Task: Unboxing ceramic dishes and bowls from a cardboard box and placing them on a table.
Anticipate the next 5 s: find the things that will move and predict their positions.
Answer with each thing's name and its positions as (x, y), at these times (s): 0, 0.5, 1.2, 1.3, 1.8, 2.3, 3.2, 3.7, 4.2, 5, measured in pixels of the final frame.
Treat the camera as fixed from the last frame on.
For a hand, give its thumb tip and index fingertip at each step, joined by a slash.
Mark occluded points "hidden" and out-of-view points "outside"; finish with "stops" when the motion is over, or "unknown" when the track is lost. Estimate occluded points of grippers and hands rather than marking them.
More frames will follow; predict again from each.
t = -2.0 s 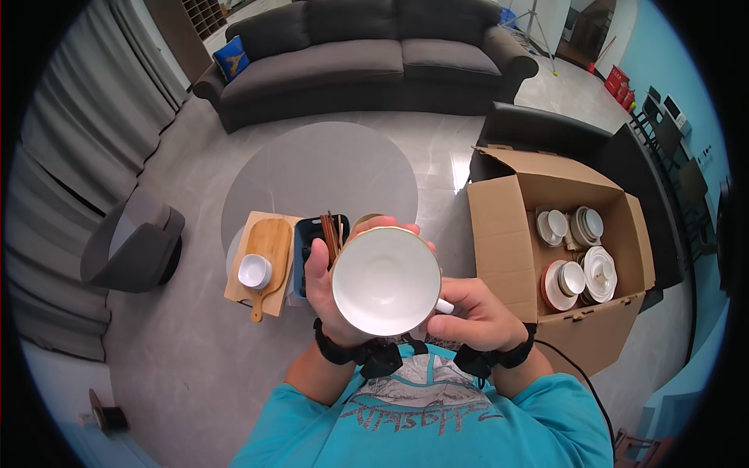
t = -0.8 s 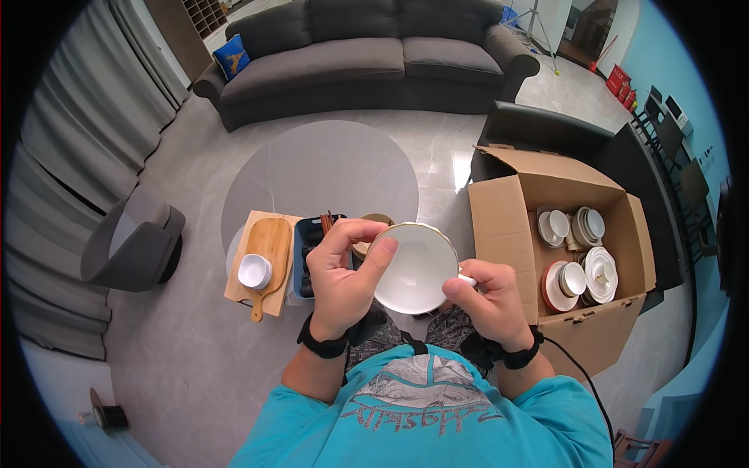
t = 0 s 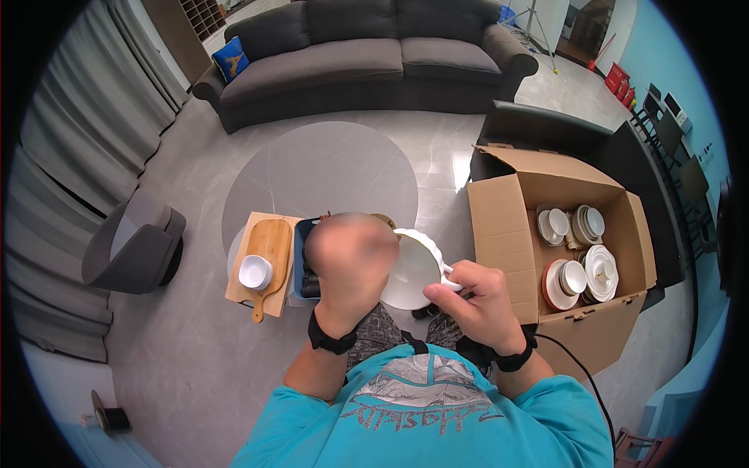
white fluted teacup: (410, 269) (411, 257) (425, 243) (421, 246) (417, 249) (434, 235) (422, 250) (439, 237) (441, 243) (426, 255)
left hand: (395, 238)/(381, 239) (383, 240)/(380, 227) (391, 249)/(366, 203) (405, 247)/(383, 209) (404, 237)/(396, 217) (383, 239)/(379, 207) (409, 238)/(397, 211) (384, 241)/(382, 209) (387, 241)/(392, 220) (417, 245)/(412, 226)
right hand: (426, 293)/(441, 292) (434, 281)/(443, 286) (440, 281)/(453, 278) (438, 284)/(450, 279) (429, 291)/(446, 284) (442, 274)/(461, 272) (436, 292)/(450, 282) (449, 275)/(465, 271) (477, 264)/(470, 277) (454, 285)/(459, 286)

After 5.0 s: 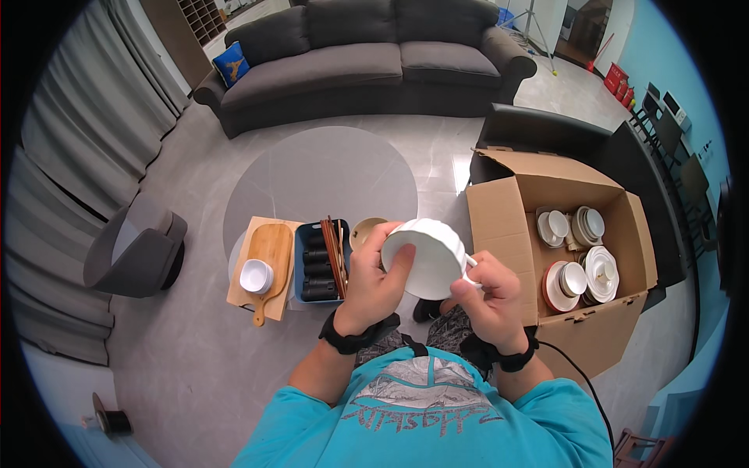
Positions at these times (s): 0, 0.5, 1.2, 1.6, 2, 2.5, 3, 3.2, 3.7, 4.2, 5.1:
white fluted teacup: (424, 257) (416, 273) (409, 269) (389, 269) (385, 266) (372, 269) (368, 273) (373, 273) (374, 277) (390, 267) (397, 268)
left hand: (415, 248)/(410, 229) (359, 236)/(413, 224) (378, 285)/(397, 217) (322, 235)/(377, 219) (357, 252)/(376, 220) (333, 259)/(364, 214) (308, 256)/(359, 201) (295, 246)/(358, 195) (288, 242)/(365, 198) (287, 239)/(358, 197) (364, 273)/(370, 216)
right hand: (451, 287)/(456, 288) (443, 296)/(458, 283) (441, 294)/(456, 278) (425, 301)/(434, 291) (415, 303)/(426, 294) (422, 288)/(417, 286) (416, 303)/(407, 312) (422, 299)/(414, 312) (428, 300)/(418, 313) (441, 302)/(425, 312) (440, 260)/(428, 267)

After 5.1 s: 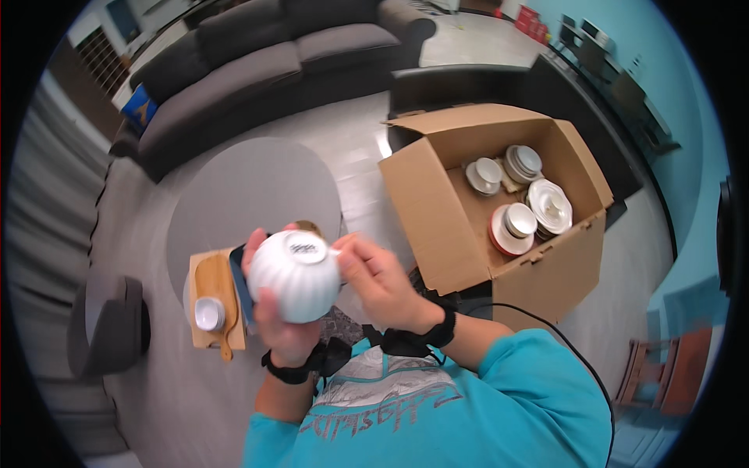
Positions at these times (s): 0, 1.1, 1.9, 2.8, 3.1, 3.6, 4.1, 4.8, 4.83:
white fluted teacup: (294, 275) (211, 272) (218, 270) (209, 271) stops
left hand: (258, 290)/(263, 228) (227, 276)/(197, 262) (224, 285)/(215, 257) (270, 302)/(272, 304) (277, 314)/(276, 316) (296, 306)/(294, 306) (297, 310)/(292, 313) (219, 294)/(216, 297) (221, 292)/(218, 295)
right hand: (342, 252)/(336, 261) (383, 239)/(390, 244) (378, 240)/(384, 243) (408, 229)/(413, 234) (438, 227)/(445, 232) (482, 219)/(478, 227) (485, 233)/(481, 241) (465, 234)/(477, 227) (466, 235)/(477, 228)

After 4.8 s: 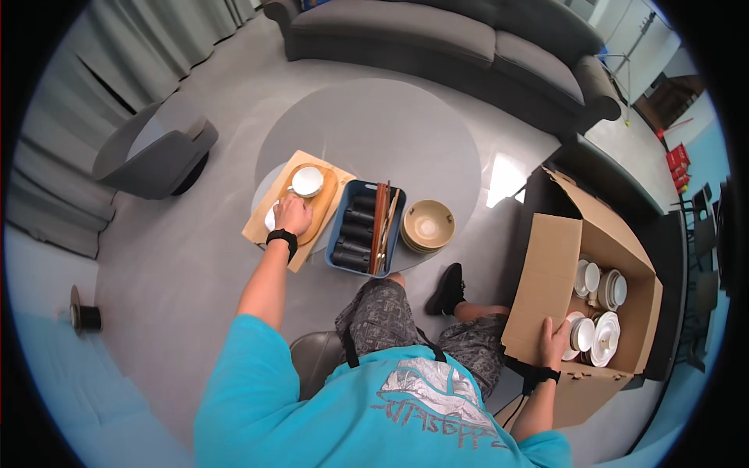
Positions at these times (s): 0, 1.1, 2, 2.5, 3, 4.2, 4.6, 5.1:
white fluted teacup: (307, 181) (370, 168) (378, 179) stops
left hand: (309, 210)/(302, 210) (367, 168)/(369, 164) (376, 175)/(374, 177) (412, 209)/(412, 206) (440, 290)/(441, 285) (389, 302)/(384, 296) (424, 300)/(417, 291) (439, 299)/(432, 289)
right hand: (550, 319)/(559, 319) (549, 325)/(558, 326) (547, 325)/(553, 331) (543, 323)/(550, 334) (541, 319)/(548, 327) (575, 330)/(573, 351) (564, 340)/(558, 348) (570, 337)/(567, 344)

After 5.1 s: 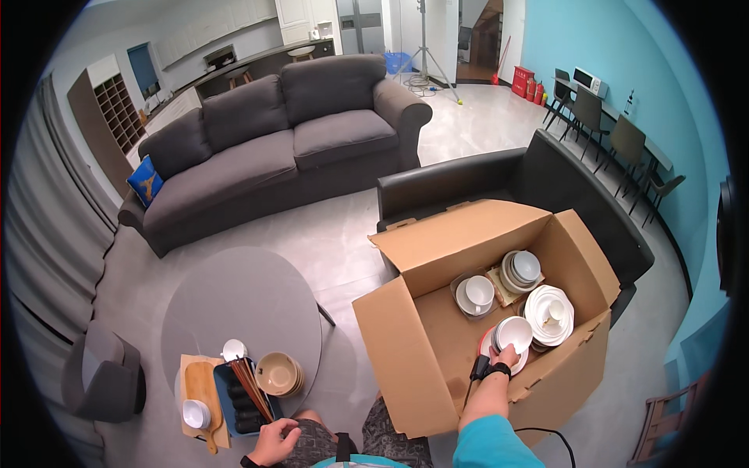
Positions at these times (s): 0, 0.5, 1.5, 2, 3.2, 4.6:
stack of white patterned bowls: (513, 336) (469, 303) (243, 448) outside outside outside
left hand: (300, 430)/(296, 423) (307, 413)/(308, 399) (246, 447)/(238, 416) (240, 444)/(268, 419) outside/(284, 435) (270, 450)/(284, 421)
right hand: (511, 343)/(517, 346) (476, 306)/(477, 291) (273, 444)/(262, 415) outside/(262, 432) outside/(272, 463) outside

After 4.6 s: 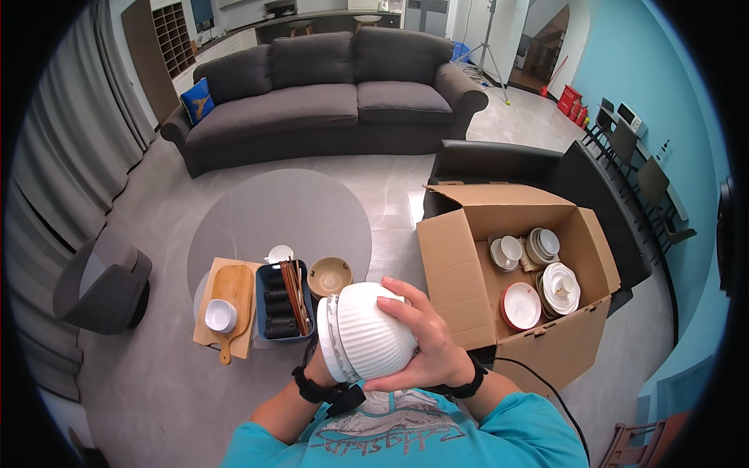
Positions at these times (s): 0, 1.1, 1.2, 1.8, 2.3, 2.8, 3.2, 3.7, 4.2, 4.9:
stack of white patterned bowls: (365, 333) (389, 321) (390, 320) (384, 317) (379, 316) (376, 318) (380, 317) (389, 316) (380, 309) (377, 317)
left hand: (353, 320)/(367, 295) (372, 315)/(374, 292) (375, 313)/(375, 291) (358, 293)/(359, 283) (343, 288)/(357, 282) (339, 292)/(354, 285) (345, 290)/(355, 280) (367, 309)/(369, 288) (361, 308)/(352, 281) (367, 312)/(372, 301)
right hand: (369, 386)/(380, 300) (399, 376)/(423, 275) (397, 375)/(420, 275) (431, 319)/(411, 272) (436, 309)/(404, 277) (438, 306)/(397, 284) (439, 308)/(400, 281) (442, 320)/(410, 270) (441, 303)/(412, 263) (393, 335)/(399, 279)

